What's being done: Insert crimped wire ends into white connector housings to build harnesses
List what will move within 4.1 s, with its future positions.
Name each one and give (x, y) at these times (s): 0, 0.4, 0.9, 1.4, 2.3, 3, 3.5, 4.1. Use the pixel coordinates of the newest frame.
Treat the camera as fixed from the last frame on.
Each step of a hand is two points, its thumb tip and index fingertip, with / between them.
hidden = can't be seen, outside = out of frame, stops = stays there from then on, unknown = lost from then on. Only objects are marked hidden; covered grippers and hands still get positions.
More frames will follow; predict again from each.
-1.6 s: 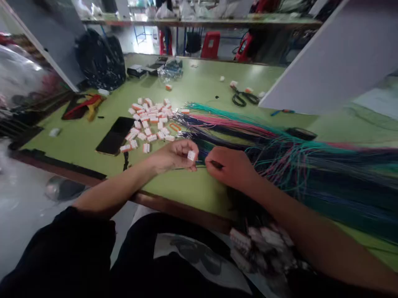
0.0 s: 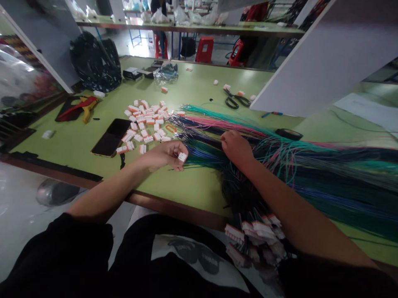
white connector housing: (182, 156) (182, 163) (183, 160) (184, 151) (185, 150) (188, 146) (186, 149) (182, 150)
dark blue crimped wire: hidden (216, 139) (212, 139) (191, 149) (193, 152) (194, 149) hidden hidden
left hand: (183, 166)/(184, 154) (181, 172)/(186, 161) (182, 169)/(187, 159) (188, 161)/(189, 150) (190, 160)/(189, 149) (193, 154)/(190, 144) (189, 156)/(189, 147) (183, 158)/(185, 149)
right hand: (223, 140)/(220, 139) (221, 141)/(216, 138) (213, 138)/(213, 139) (194, 150)/(194, 151) (199, 153)/(199, 159) (197, 149)/(196, 154) (205, 138)/(205, 145) (215, 142)/(213, 143)

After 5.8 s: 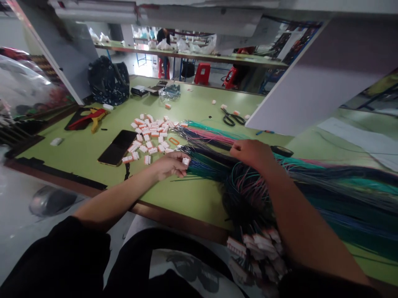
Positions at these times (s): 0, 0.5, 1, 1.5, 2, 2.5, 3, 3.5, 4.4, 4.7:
gray crimped wire: (230, 148) (195, 164) (198, 158) (199, 162) (196, 163) (197, 164) (196, 163) hidden hidden hidden
black crimped wire: hidden hidden hidden hidden hidden hidden hidden (232, 144) (239, 143) (243, 142)
right hand: (229, 150)/(234, 155) (199, 164)/(193, 166) (203, 159)/(200, 160) (207, 160)/(207, 163) (203, 161)/(204, 167) (203, 164)/(202, 170) (199, 164)/(198, 169) (230, 145)/(225, 144) unknown

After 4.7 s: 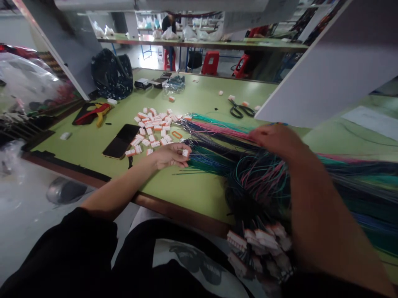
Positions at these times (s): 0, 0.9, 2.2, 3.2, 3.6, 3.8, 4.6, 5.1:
black crimped wire: (250, 135) (202, 153) (199, 156) (198, 156) hidden hidden hidden hidden
yellowish crimped wire: hidden hidden hidden hidden hidden hidden (243, 122) (204, 145)
left hand: (189, 161)/(189, 153) (195, 167)/(196, 156) (197, 164)/(197, 155) (197, 162)/(199, 154) (195, 161)/(196, 152) (191, 159)/(192, 150) stops
right hand: (249, 133)/(250, 139) (205, 154)/(205, 156) (204, 157)/(204, 163) (203, 156)/(203, 162) (214, 144)/(211, 147) (235, 132)/(232, 134) (244, 124)/(243, 127) (208, 147)/(205, 147)

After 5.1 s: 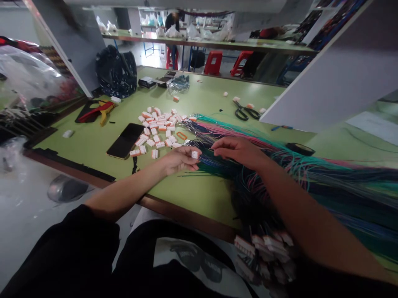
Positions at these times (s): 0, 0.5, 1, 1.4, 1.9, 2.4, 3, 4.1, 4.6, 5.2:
white connector housing: (195, 155) (196, 155) (196, 155) (198, 156) (197, 157) (199, 157) (198, 160) (210, 140) (214, 142) (216, 142)
yellowish crimped wire: (211, 148) (207, 152) (205, 154) (204, 154) (204, 156) (204, 155) (203, 159) hidden hidden hidden
pink crimped wire: hidden hidden hidden hidden hidden hidden hidden (233, 154) (232, 158) (224, 149)
left hand: (197, 162)/(200, 154) (197, 162)/(202, 154) (198, 163)/(204, 153) (199, 163)/(205, 153) (201, 164)/(206, 156) (202, 165)/(205, 157) (200, 168)/(205, 160) (210, 144)/(211, 140) (213, 142)/(215, 142) (217, 143)/(217, 145)
right hand: (215, 150)/(211, 149) (211, 153)/(210, 157) (211, 155)/(210, 160) (211, 155)/(210, 160) (209, 156)/(208, 161) (206, 156)/(204, 161) (204, 160)/(201, 164) unknown

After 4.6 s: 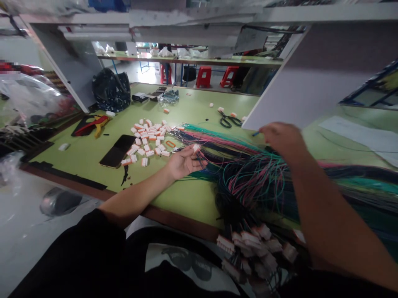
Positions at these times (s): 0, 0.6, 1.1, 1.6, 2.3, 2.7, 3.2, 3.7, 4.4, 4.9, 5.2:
white connector housing: (197, 147) (198, 148) (199, 149) (199, 150) (200, 153) (200, 153) (200, 153) (200, 154) (200, 154) (200, 155) (207, 154)
pink crimped wire: (215, 161) (204, 154) (206, 158) (206, 157) (206, 157) (206, 156) (207, 155) (207, 157) (207, 159) (208, 159) hidden
left hand: (196, 148)/(197, 148) (199, 149)/(199, 150) (201, 150)/(200, 151) (201, 150)/(201, 152) (203, 153)/(200, 153) (206, 154)/(200, 152) (205, 154)/(199, 152) (205, 156)/(201, 153) (205, 165)/(205, 162) (207, 164)/(205, 160) (205, 151)/(210, 155)
right hand: (260, 131)/(256, 137) (206, 153)/(202, 153) (210, 157)/(211, 158) (210, 157)/(211, 160) (209, 159)/(208, 162) (208, 158)/(207, 161) (208, 158)/(208, 160) (207, 159)/(207, 161) (208, 166)/(210, 169) (210, 165)/(213, 166) (216, 164)/(218, 166)

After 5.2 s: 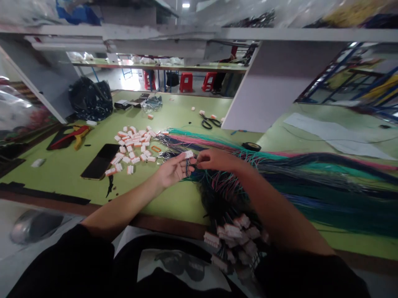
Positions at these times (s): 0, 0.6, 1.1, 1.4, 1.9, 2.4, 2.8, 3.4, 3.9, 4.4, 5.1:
white connector housing: (189, 155) (198, 166) (198, 169) (197, 171) (196, 173) (197, 177) (197, 178) (195, 172) (193, 171) (192, 171) (197, 167)
small blue pick tool: (239, 131) (234, 128) (230, 125) (212, 152) (209, 163) (209, 168) (208, 172) (208, 165) (208, 168) (206, 167) (211, 162)
left hand: (187, 152)/(192, 156) (202, 172)/(196, 167) (198, 175)/(197, 170) (197, 176)/(200, 174) (196, 172)/(198, 179) (199, 175)/(198, 182) (201, 178)/(196, 183) (197, 163)/(194, 175) (202, 174)/(192, 175) (201, 172)/(192, 175) (203, 170)/(194, 174)
right hand: (199, 163)/(201, 165) (233, 135)/(228, 135) (227, 121)/(224, 119) (209, 153)/(212, 152) (202, 166)/(202, 165) (201, 172)/(201, 172) (200, 175)/(200, 176) (199, 167)/(201, 166) (201, 170)/(198, 171) (199, 170)/(198, 170) (199, 166)/(202, 166)

